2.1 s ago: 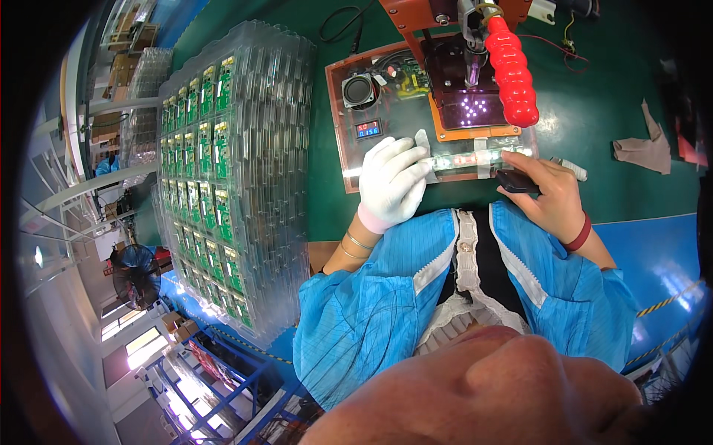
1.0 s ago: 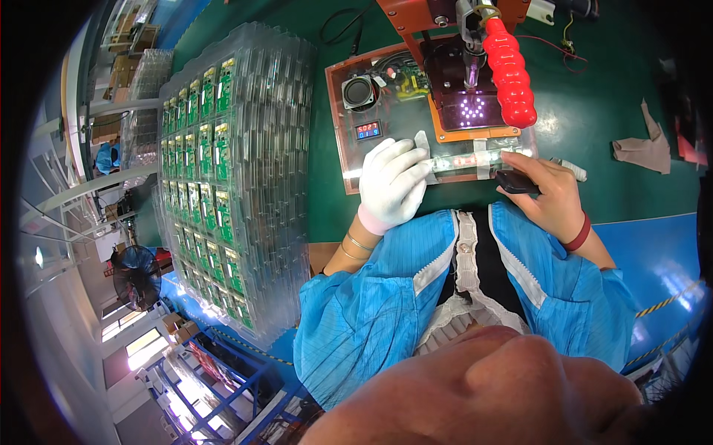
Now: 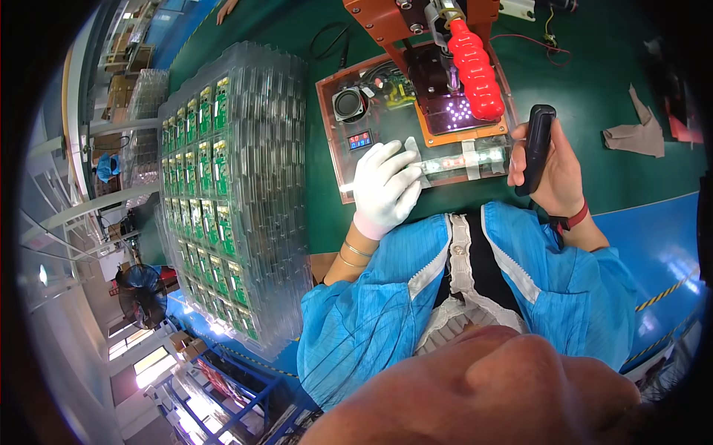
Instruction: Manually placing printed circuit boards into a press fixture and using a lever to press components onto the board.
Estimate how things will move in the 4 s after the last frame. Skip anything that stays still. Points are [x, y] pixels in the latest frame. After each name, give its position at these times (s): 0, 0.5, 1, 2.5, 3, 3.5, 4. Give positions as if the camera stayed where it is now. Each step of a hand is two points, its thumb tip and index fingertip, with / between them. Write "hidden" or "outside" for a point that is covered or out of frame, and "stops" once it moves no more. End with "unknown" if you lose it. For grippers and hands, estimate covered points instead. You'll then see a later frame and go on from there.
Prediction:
black remote control: [536, 149] [550, 135] [553, 132] [534, 136] [547, 135] [559, 135] [536, 142]
left hand: [418, 181]/[418, 169] [399, 183]/[401, 169] stops
right hand: [554, 118]/[508, 125] [562, 111]/[539, 136] [566, 109]/[543, 133] [541, 121]/[515, 103] [558, 121]/[530, 111] [562, 129]/[542, 106] [521, 157]/[519, 128]

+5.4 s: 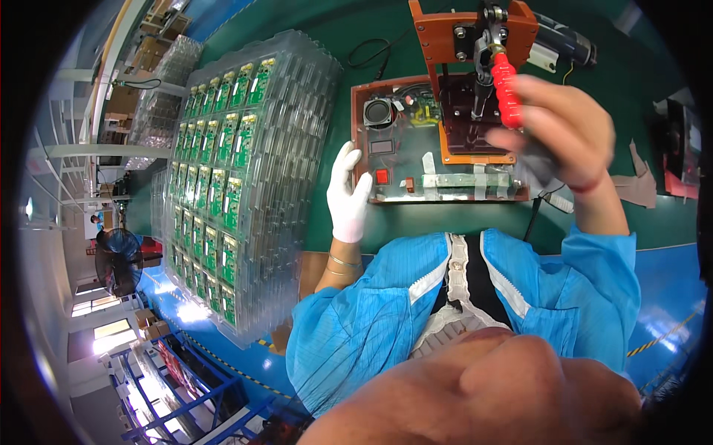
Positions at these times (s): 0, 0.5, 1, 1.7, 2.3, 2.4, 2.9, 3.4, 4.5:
black remote control: [537, 161] outside hidden hidden hidden hidden hidden hidden hidden
red-handled press lever: [507, 91] outside outside outside outside outside outside outside hidden
green circuit board: [485, 133] [485, 133] [475, 153] [213, 211] hidden hidden hidden hidden hidden
green circuit board: hidden hidden hidden hidden hidden hidden hidden [161, 179] [485, 146]
left hand: [367, 184]/[358, 154] [424, 169]/[424, 141] [477, 158]/[480, 148] [199, 206]/[205, 186] [164, 218]/[166, 211] [164, 218]/[166, 212] [177, 253]/[175, 240] [159, 193]/[151, 173] [475, 165]/[483, 139]
right hand: [525, 132]/[542, 112] outside outside outside outside outside outside outside outside

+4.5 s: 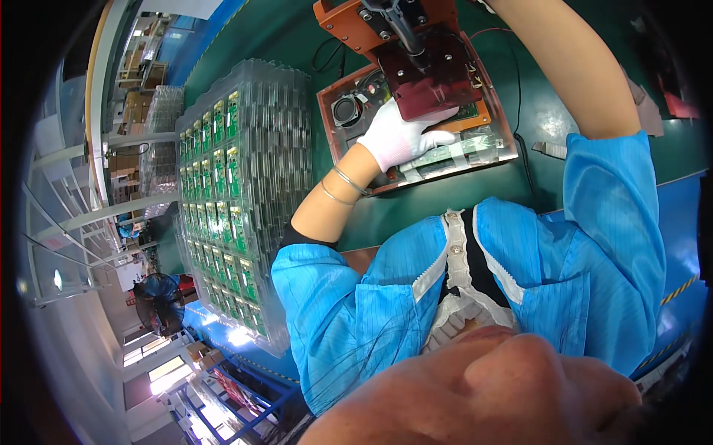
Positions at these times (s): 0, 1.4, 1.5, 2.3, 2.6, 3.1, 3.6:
black remote control: hidden hidden hidden [548, 89] [539, 117] [531, 136] [541, 112]
left hand: [451, 135]/[452, 106] [422, 163]/[419, 132] [403, 167]/[400, 140] [357, 169]/[345, 139] [361, 165]/[351, 132] [357, 166]/[346, 138] [358, 167]/[347, 140]
right hand: outside outside outside [521, 105]/[514, 70] [524, 130]/[516, 101] [513, 152]/[503, 122] [529, 113]/[520, 93]

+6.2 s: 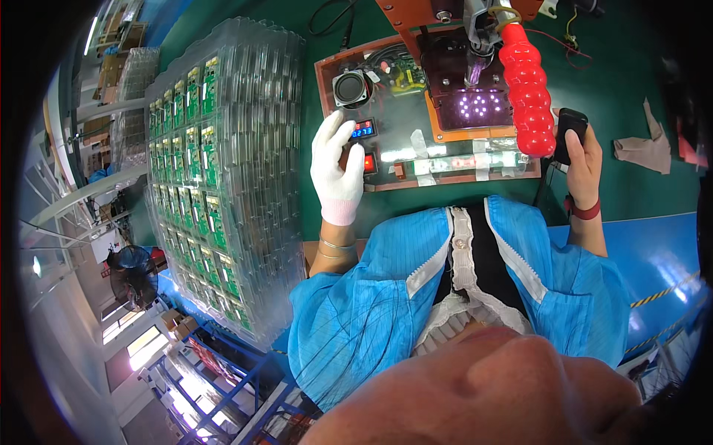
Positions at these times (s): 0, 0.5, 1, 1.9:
black remote control: [569, 136] [570, 137] [570, 137] [576, 120]

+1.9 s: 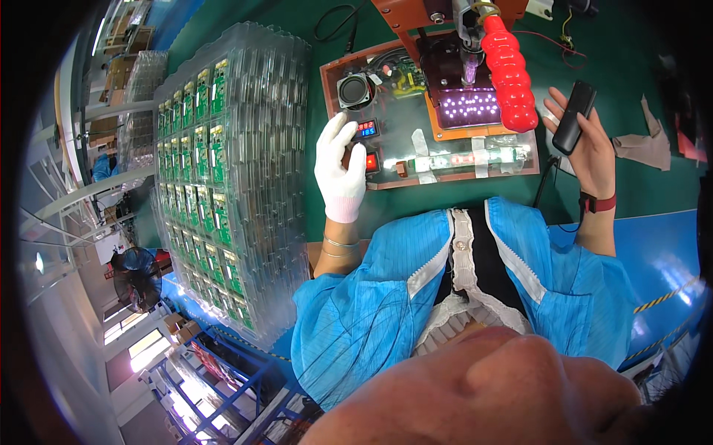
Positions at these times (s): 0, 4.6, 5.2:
black remote control: [574, 117] hidden [528, 182]

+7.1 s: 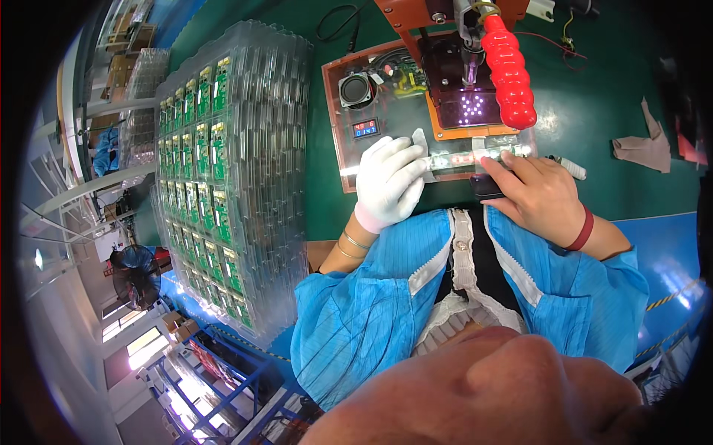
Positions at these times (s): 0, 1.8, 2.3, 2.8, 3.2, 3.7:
black remote control: [488, 186] [488, 184] [489, 184] [489, 183] [489, 183] [505, 169]

